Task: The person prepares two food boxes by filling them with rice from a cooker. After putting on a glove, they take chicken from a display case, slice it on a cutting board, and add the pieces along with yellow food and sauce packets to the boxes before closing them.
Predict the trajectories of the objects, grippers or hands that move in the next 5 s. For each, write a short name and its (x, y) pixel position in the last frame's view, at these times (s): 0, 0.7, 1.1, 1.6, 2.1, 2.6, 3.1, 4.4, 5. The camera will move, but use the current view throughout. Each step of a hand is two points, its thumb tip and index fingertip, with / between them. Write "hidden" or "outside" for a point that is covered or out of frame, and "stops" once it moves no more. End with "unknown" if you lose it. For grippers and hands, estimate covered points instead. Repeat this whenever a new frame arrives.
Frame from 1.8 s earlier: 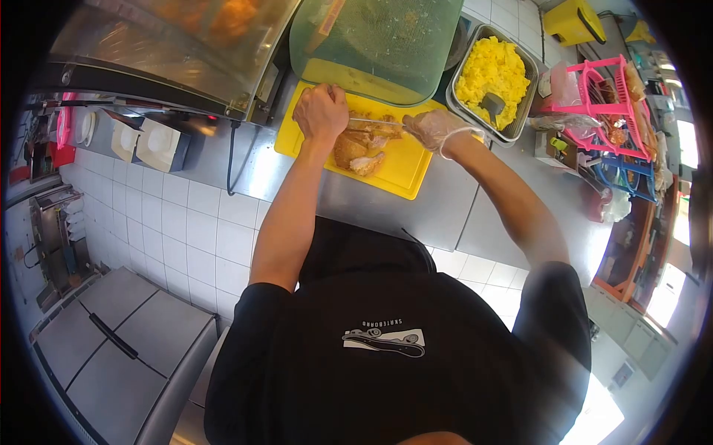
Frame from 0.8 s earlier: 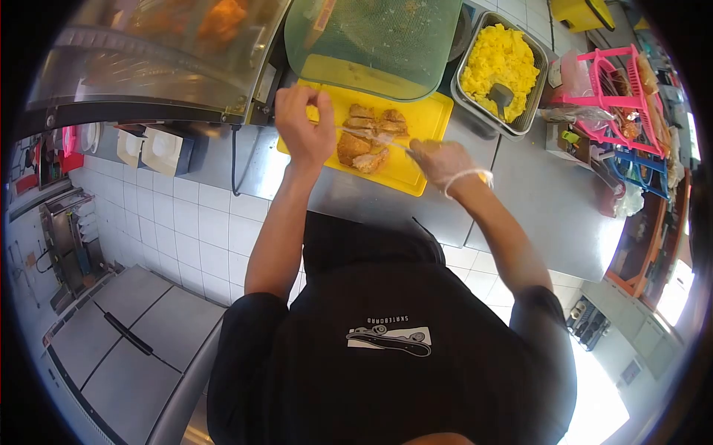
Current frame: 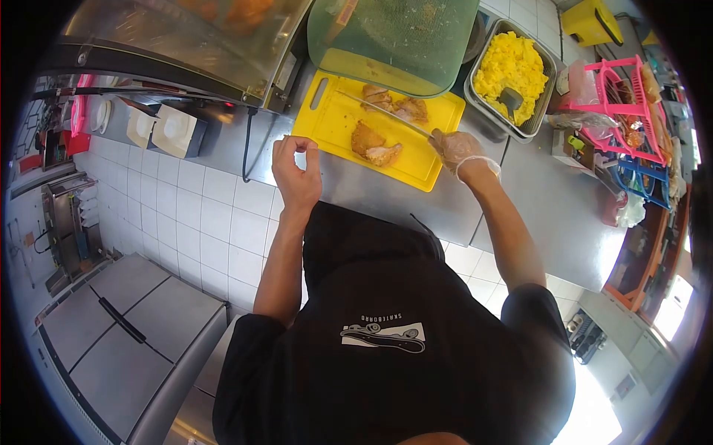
yellow-handled knife: (405, 122) (391, 174) (395, 144) (404, 130) (404, 136) (406, 174) (409, 156) (396, 161) (399, 172)
left hand: (312, 139)/(310, 141) (298, 141)/(295, 134) (306, 138)/(304, 132) (321, 134)/(318, 125) (355, 164)/(347, 157) (305, 163)/(300, 160) (296, 165)/(291, 161) (293, 170)/(287, 164) (307, 143)/(298, 133)
right hand: (431, 141)/(440, 139) (418, 192)/(424, 187) (418, 170)/(425, 171) (432, 153)/(440, 154) (438, 144)/(445, 144) (435, 176)/(442, 172) (434, 168)/(442, 164) (434, 170)/(428, 148) (430, 182)/(432, 175)

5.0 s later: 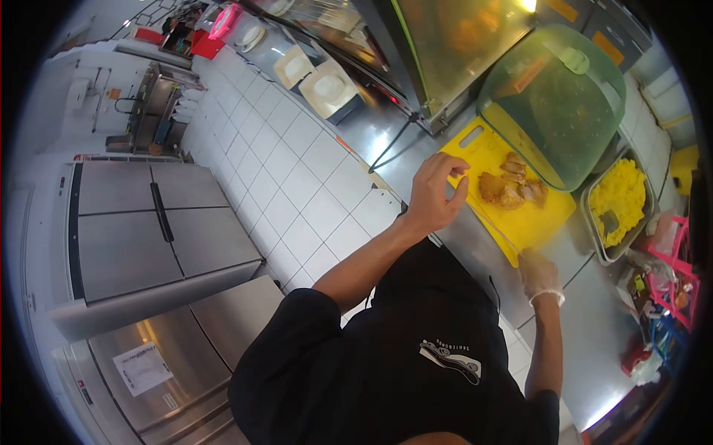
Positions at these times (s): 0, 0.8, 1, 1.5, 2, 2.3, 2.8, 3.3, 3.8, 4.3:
yellow-handled knife: (504, 238) (510, 196) (509, 196) (507, 198) (514, 198) (505, 206) (507, 202) (505, 220) (501, 229) (499, 228)
left hand: (463, 176)/(462, 164) (491, 146)/(488, 134) (487, 146)/(485, 130) (488, 149)/(486, 126) (494, 145)/(487, 120) (485, 157)/(477, 135) (482, 155)/(476, 132) (492, 167)/(488, 139) (456, 179)/(452, 156) (426, 186)/(421, 164)
right hand: (523, 259)/(527, 254) (537, 218)/(536, 214) (536, 213)/(535, 212) (525, 199)/(527, 219) (532, 217)/(532, 210) (526, 223)/(529, 221) (526, 217)/(526, 214) (515, 241)/(525, 235) (510, 253)/(524, 246) (509, 210)/(547, 180)

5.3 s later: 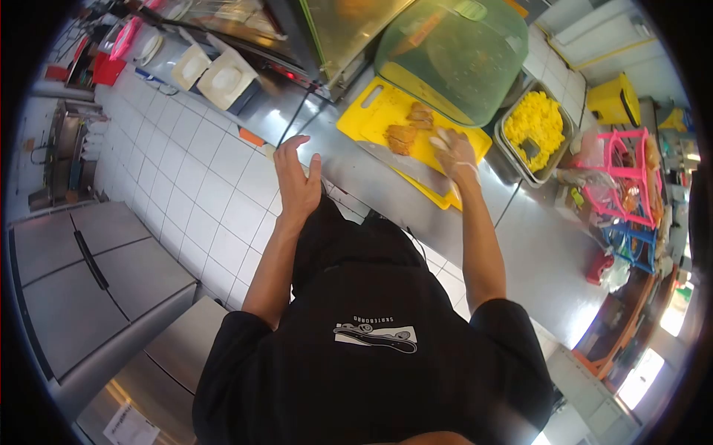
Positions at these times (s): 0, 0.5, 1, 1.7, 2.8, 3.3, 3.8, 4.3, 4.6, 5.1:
larger portion of chicken: (403, 136) (403, 136) (403, 136) (407, 132) (389, 118) (187, 61) (197, 75) stops
smaller portion of chicken: (442, 142) (234, 93) (233, 92) (238, 89) stops
left hand: (315, 154)/(306, 135) (214, 161)/(206, 149) (184, 168)/(178, 160) (227, 246)/(230, 246) (229, 246)/(229, 245) (205, 233)/(211, 235) (193, 208)/(199, 209) (232, 143)/(237, 151) (382, 169)/(384, 165) (412, 171)/(418, 165)
right hand: (434, 144)/(442, 131) (225, 110)/(224, 95) (223, 93)/(224, 78) (397, 146)/(406, 97) (362, 125)/(376, 98) (186, 72)/(181, 65) (190, 66)/(193, 64) (436, 122)/(443, 120) (536, 143)/(540, 141) (535, 160)/(537, 158)

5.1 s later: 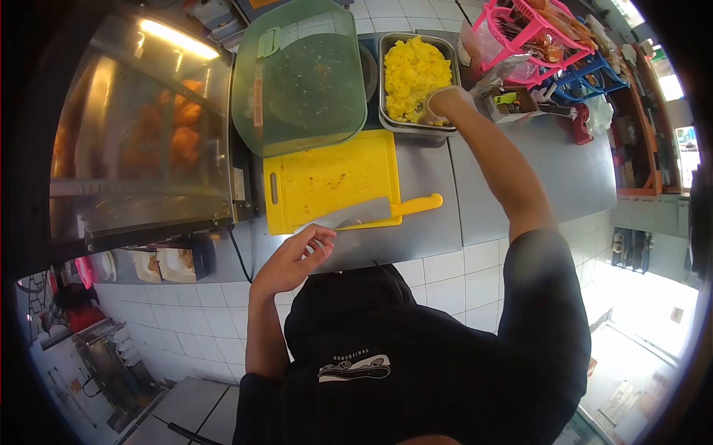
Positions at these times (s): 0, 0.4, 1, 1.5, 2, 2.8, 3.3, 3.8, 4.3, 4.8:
metal scoop: (427, 111) (426, 107) (426, 107) (428, 94) (415, 90) (152, 277) (153, 285) (150, 286) (151, 279) (181, 303)
left hand: (329, 250)/(332, 236) (311, 256)/(313, 240) (316, 250)/(315, 239) (310, 252)/(311, 238) (289, 270)/(290, 255) (218, 365)/(221, 359) (278, 369)/(283, 367) (250, 362)/(254, 359) (256, 362)/(260, 361) (237, 347)/(241, 346)
right hand: (434, 115)/(437, 106) (425, 110)/(429, 103) (426, 114)/(434, 97) (424, 103)/(431, 95) (421, 94)/(425, 101) (172, 266)/(162, 254) (174, 264)/(158, 261) (171, 267)/(158, 263) (168, 270)/(168, 262) (206, 288)/(206, 280)

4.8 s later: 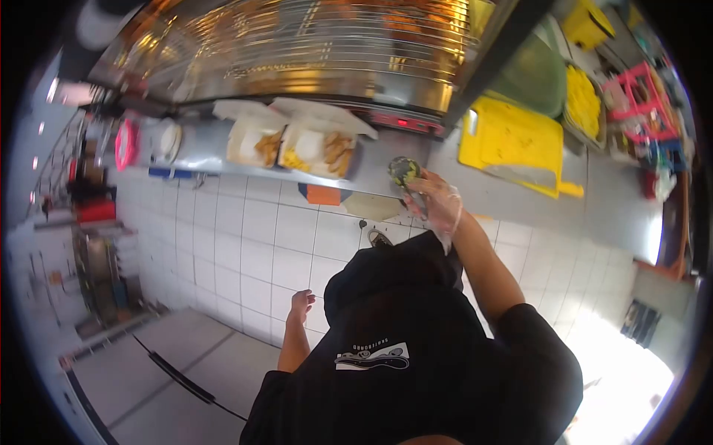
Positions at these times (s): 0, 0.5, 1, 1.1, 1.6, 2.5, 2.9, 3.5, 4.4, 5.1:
metal scoop: (404, 172) (608, 139) (592, 134) (594, 131) (581, 127) (591, 125) (581, 125) (585, 115) (246, 117) (236, 126)
left hand: (308, 286)/(311, 286) (369, 233)/(368, 234) (391, 270)/(390, 270) (393, 275)/(394, 275) (397, 275)/(402, 273) (400, 275)/(403, 275) (390, 276)/(389, 275) (378, 286)/(381, 286) (323, 340)/(327, 338) (309, 320)/(314, 318)
right hand: (410, 177)/(403, 170) (606, 140)/(607, 141) (592, 124)/(590, 123) (592, 123)/(591, 124) (583, 119)/(582, 120) (592, 110)/(589, 116) (579, 111)/(580, 120) (581, 108)/(585, 119) (247, 120)/(249, 107) (250, 131)/(235, 117)

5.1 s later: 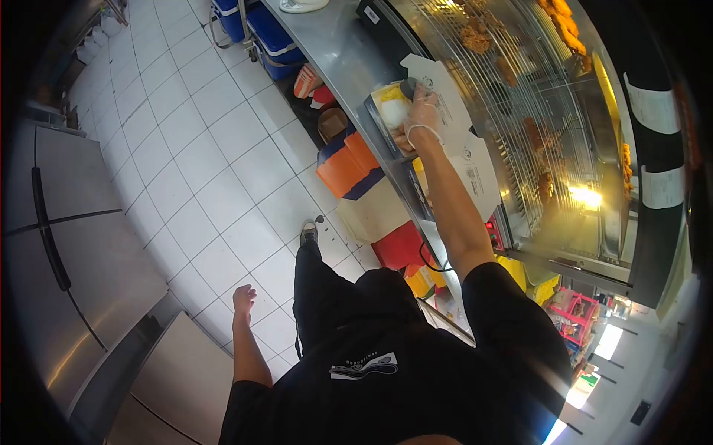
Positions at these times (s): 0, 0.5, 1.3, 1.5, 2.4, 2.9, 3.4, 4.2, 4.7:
metal scoop: (410, 88) (432, 115) (550, 301) (535, 295) hidden hidden hidden (537, 299) (537, 299)
paper food box with rice: (426, 184) (426, 184) (426, 184) (426, 184) (426, 184) (434, 183) (440, 192) (465, 367) (496, 383)
paper food box with rice: (394, 116) (394, 116) (394, 116) (394, 116) (394, 116) (394, 131) (393, 144) (449, 345) (495, 361)
larger portion of chicken: (401, 138) (401, 138) (401, 138) (401, 138) (401, 138) (402, 145) (407, 160) (450, 354) (493, 368)
smaller portion of chicken: (442, 196) (442, 196) (442, 196) (442, 196) (442, 196) (441, 198) (449, 204) (468, 373) (496, 386)
left hand: (249, 284)/(251, 283) (260, 292)/(262, 291) (341, 240)/(339, 234) (335, 293)/(331, 288) (340, 152)/(332, 146) (389, 96)/(384, 89) (381, 107)/(378, 105) (460, 328)/(458, 321) (507, 351)/(504, 346)
right hand: (416, 107)/(419, 82) (432, 128)/(427, 122) (548, 303)/(550, 303) (542, 299)/(544, 297) (540, 285)/(538, 282) (448, 203)/(451, 206) (466, 204)/(459, 206) (477, 372)/(475, 365) (502, 386)/(502, 382)

